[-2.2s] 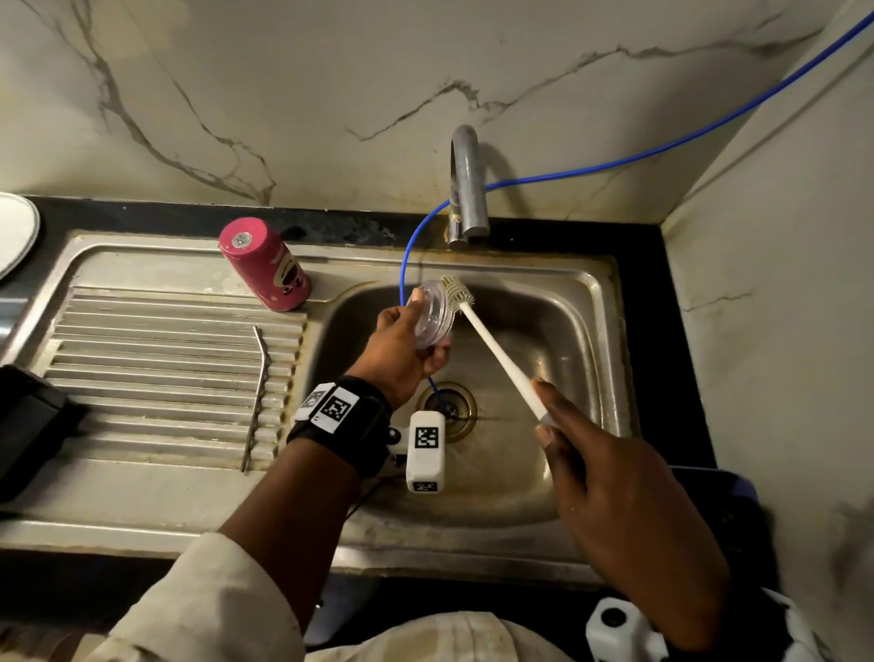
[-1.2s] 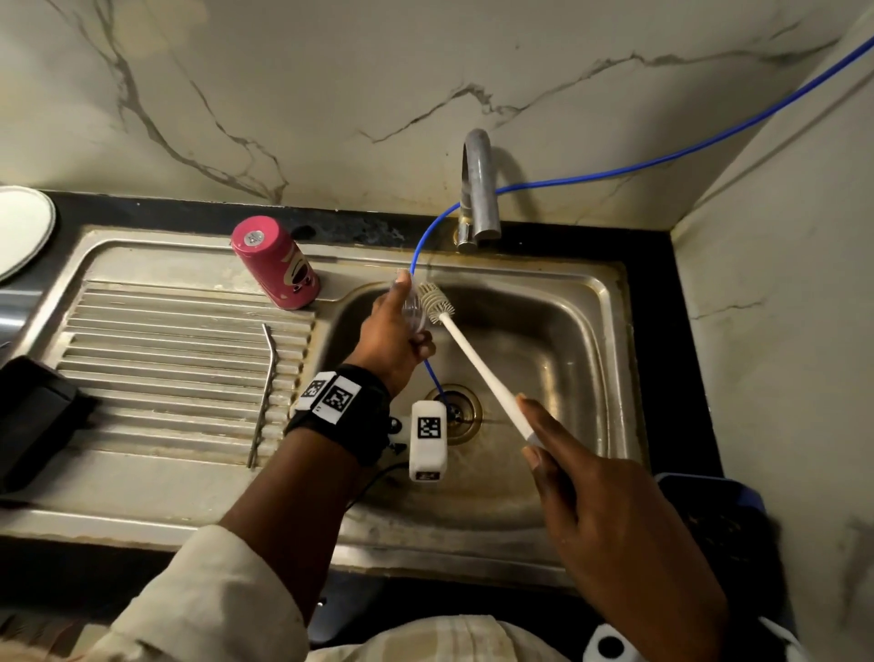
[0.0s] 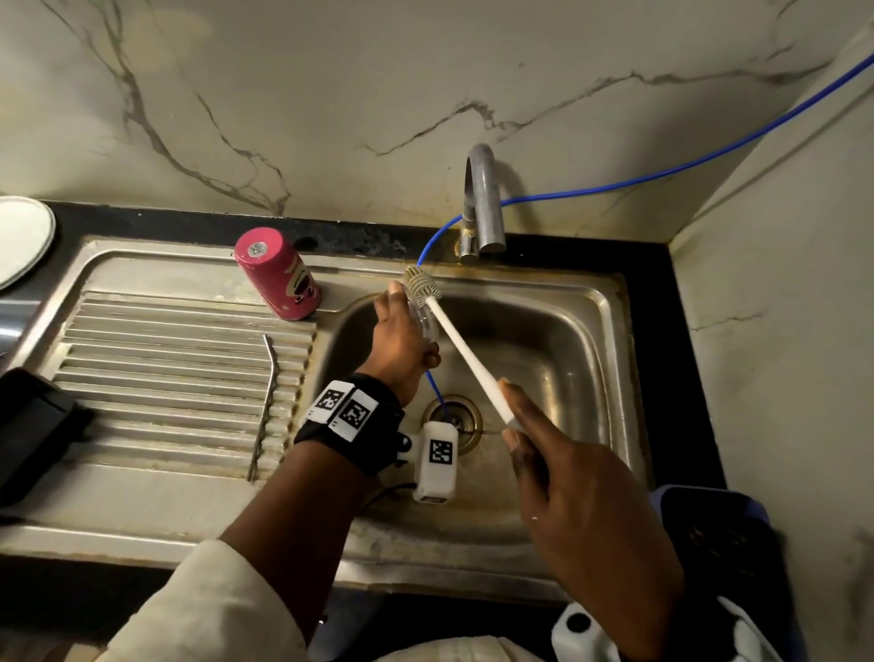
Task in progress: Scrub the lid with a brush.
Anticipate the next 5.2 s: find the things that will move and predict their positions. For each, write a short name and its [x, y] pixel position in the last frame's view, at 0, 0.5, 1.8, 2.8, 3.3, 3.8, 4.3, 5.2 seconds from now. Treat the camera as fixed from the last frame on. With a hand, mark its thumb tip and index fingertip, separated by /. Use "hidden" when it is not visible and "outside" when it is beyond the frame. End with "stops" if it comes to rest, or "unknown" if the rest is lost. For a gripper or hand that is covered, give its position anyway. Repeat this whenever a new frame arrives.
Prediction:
white and grey bottle brush: [488, 384] [501, 401] [522, 404] [517, 409] [525, 409] [569, 388] [540, 393] [538, 393]
left hand: [389, 282]/[417, 299] [383, 276]/[425, 288] [400, 307]/[404, 296] [397, 293]/[407, 295] [388, 299]/[424, 305] [387, 286]/[446, 301] [419, 287]/[444, 292] [411, 290]/[436, 300]
right hand: [508, 448]/[500, 378] [526, 469]/[513, 397] [542, 457]/[534, 394] [535, 471]/[525, 402] [547, 475]/[542, 403] [596, 447]/[586, 391] [578, 439]/[556, 388] [575, 450]/[556, 397]

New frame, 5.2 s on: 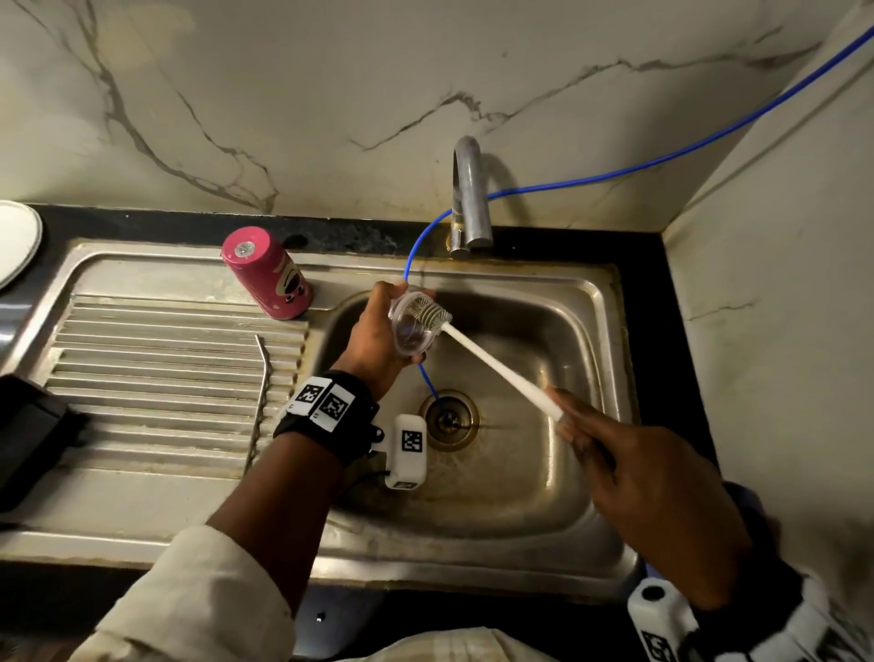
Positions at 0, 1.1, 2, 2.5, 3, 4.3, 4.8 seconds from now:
clear round plastic lid: [414, 322] [396, 326] [393, 336] [389, 333] [393, 337] [394, 348] [393, 351]
white and grey bottle brush: [527, 388] [516, 386] [505, 408] [508, 403] [507, 376] [510, 396] [499, 414]
left hand: [399, 287]/[425, 296] [378, 299]/[416, 302] [374, 310]/[410, 311] [367, 303]/[413, 302] [370, 305]/[416, 315] [370, 318]/[415, 324] [366, 320]/[412, 323]
right hand: [565, 445]/[545, 392] [562, 414]/[537, 375] [546, 442]/[519, 396] [549, 436]/[523, 391] [550, 405]/[520, 364] [541, 422]/[519, 387] [541, 442]/[513, 405]

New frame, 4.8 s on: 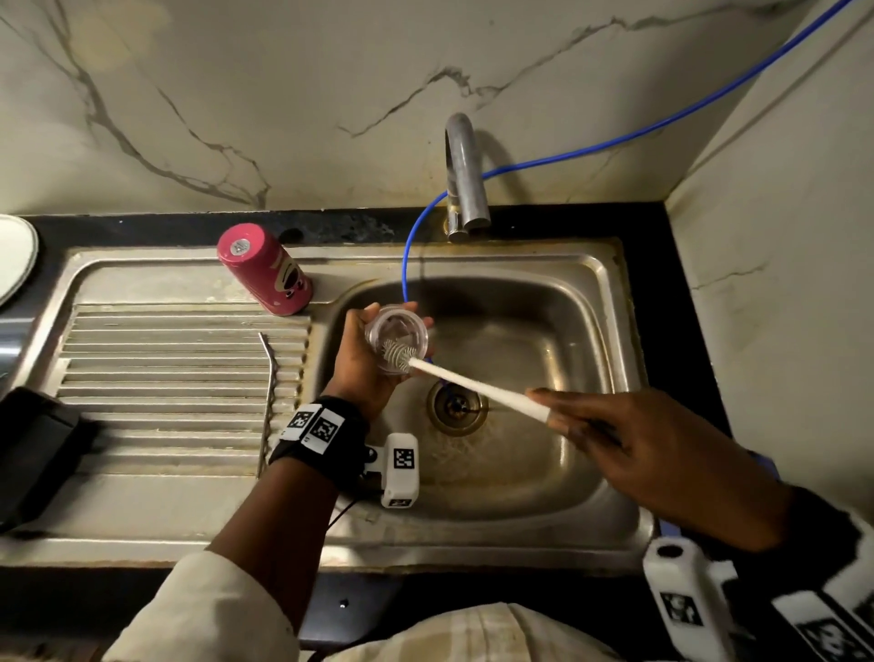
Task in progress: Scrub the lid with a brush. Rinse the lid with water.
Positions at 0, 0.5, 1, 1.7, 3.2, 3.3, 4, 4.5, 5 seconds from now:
clear round plastic lid: [397, 340] [396, 336] [401, 340] [402, 347] [425, 320] [422, 320] [365, 321] [424, 298] [473, 287]
white and grey bottle brush: [508, 397] [508, 406] [525, 377] [530, 370] [668, 309] stops
left hand: [369, 311]/[415, 310] [379, 310]/[415, 312] [381, 311]/[417, 313] [375, 320]/[420, 323] [409, 284]/[430, 293] [413, 288]/[427, 294] [346, 286]/[371, 293] [388, 269]/[437, 285] [460, 270]/[479, 259]
right hand: [552, 422]/[522, 387] [550, 431]/[522, 399] [566, 409]/[535, 369] [570, 390]/[539, 363] [671, 344]/[689, 322] [654, 331]/[682, 307] [432, 288]/[452, 221] [442, 300]/[443, 286] [468, 323]/[469, 311]

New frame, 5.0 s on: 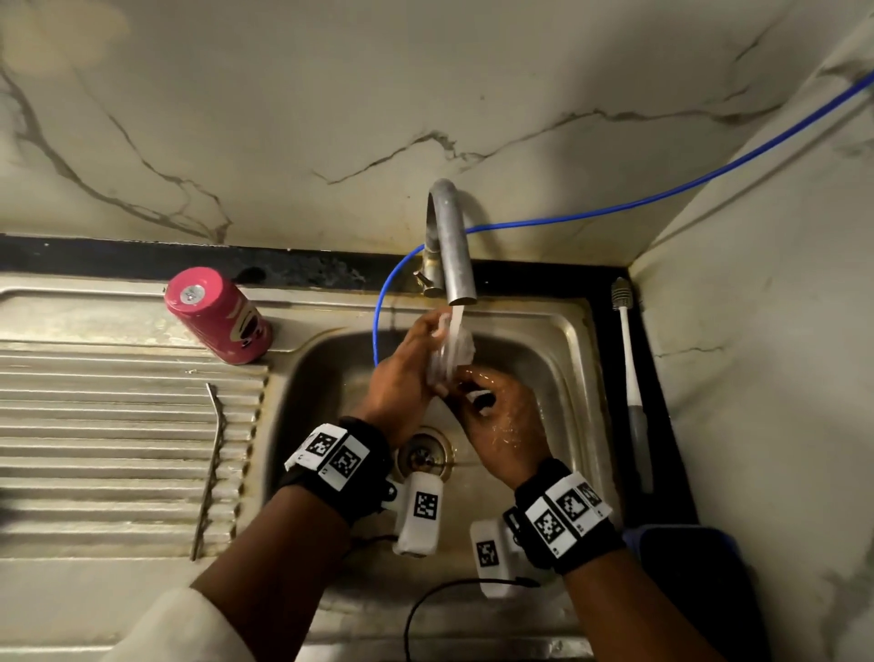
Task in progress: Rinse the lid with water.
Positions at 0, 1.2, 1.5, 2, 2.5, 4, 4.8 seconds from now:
clear round plastic lid: [449, 352] [436, 357] [436, 351] [442, 348] [460, 351] [464, 358] [431, 329]
left hand: [436, 334]/[455, 322] [408, 350]/[453, 343] [419, 351]/[454, 344] [422, 319]/[457, 337] [453, 346]/[453, 356] [461, 352]/[454, 359] [395, 332]/[420, 335]
right hand: [443, 390]/[444, 377] [439, 393]/[431, 370] [438, 365]/[440, 331] [469, 339]/[463, 335] [500, 321]/[474, 340] [502, 336]/[474, 343] [453, 312]/[436, 321]

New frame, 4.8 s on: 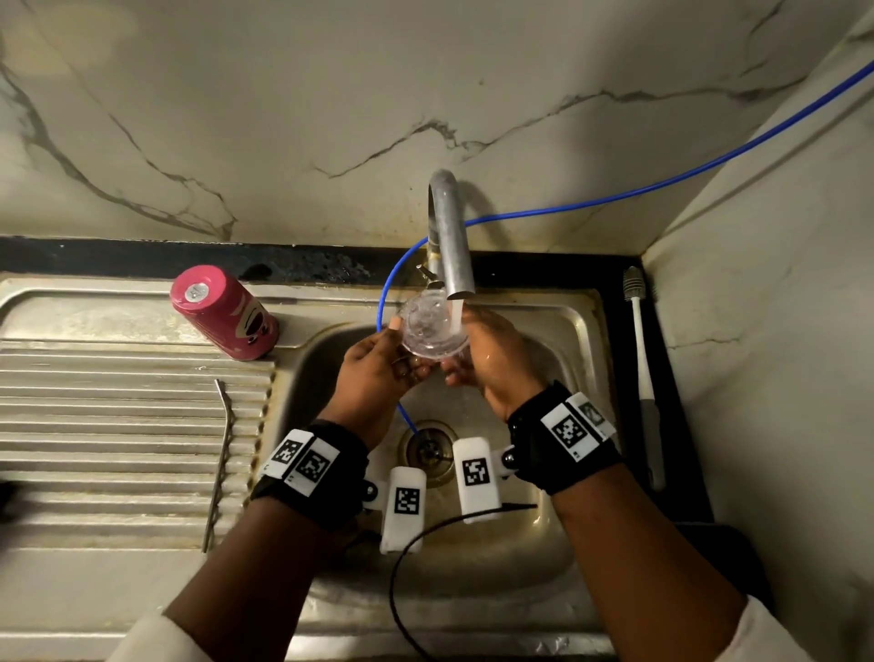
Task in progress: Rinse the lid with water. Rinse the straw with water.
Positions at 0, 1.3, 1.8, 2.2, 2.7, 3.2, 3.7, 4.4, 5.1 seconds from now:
clear round plastic lid: [434, 324] [451, 352] [465, 365] [454, 405] [397, 386] [189, 421] [165, 442] stops
bent metal straw: [220, 464] [220, 464] [220, 464] [220, 464] [220, 464] [220, 464] [220, 464] [241, 451] [456, 408]
left hand: [397, 327]/[423, 330] [401, 252]/[424, 262] [438, 328]/[447, 321] [474, 464]/[442, 373] [401, 441]/[367, 352] [203, 455]/[142, 408] [205, 466]/[156, 439] [225, 507]/[213, 519] [412, 415]/[399, 390]
right hand: [455, 306]/[439, 315] [476, 375]/[470, 350] [460, 368]/[469, 373] [472, 382]/[453, 406] [451, 383]/[436, 399] [367, 440]/[368, 446] [354, 451]/[356, 453] [342, 458]/[343, 466] [470, 376]/[462, 381]

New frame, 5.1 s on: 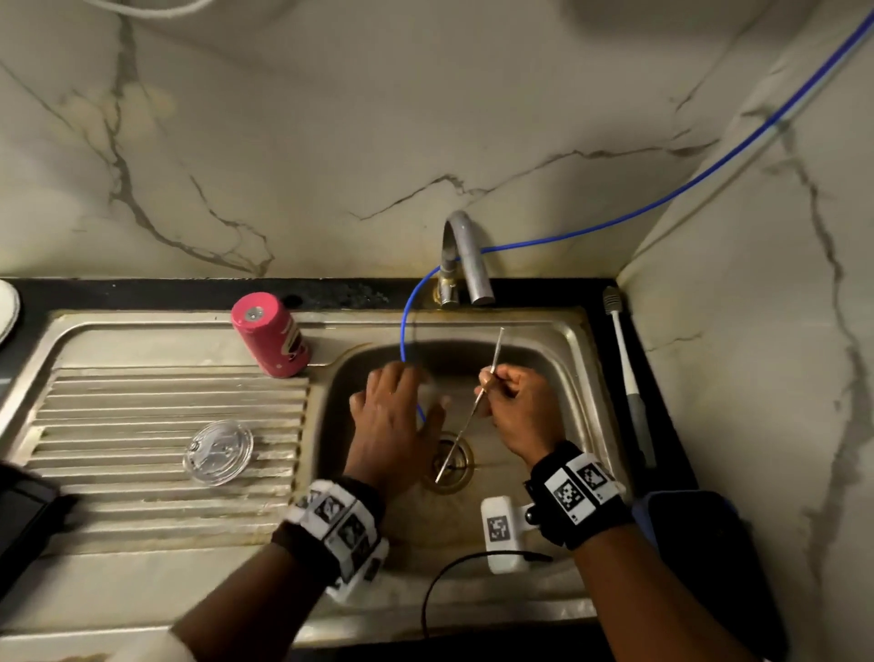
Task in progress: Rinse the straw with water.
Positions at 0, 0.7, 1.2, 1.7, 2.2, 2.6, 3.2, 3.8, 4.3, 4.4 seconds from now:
bent metal straw: [474, 407] [469, 402] [467, 404] [468, 401] [466, 400] [452, 358] [451, 407] [460, 404] stops
left hand: [446, 403]/[431, 385] [437, 288]/[449, 295] [450, 339]/[475, 332] [471, 346]/[478, 335] [470, 343]/[479, 338] [429, 322]/[429, 330] [443, 457]/[454, 446] [450, 452]/[463, 446] [453, 440]/[463, 437] [454, 428]/[461, 428]
right hand: [487, 374]/[480, 379] [469, 364]/[463, 373] [467, 369]/[460, 367] [472, 366]/[462, 367] [470, 363]/[462, 360] [467, 373]/[463, 379] [456, 361]/[465, 363] [462, 356]/[469, 357] [466, 350]/[472, 355] [463, 351]/[467, 364]

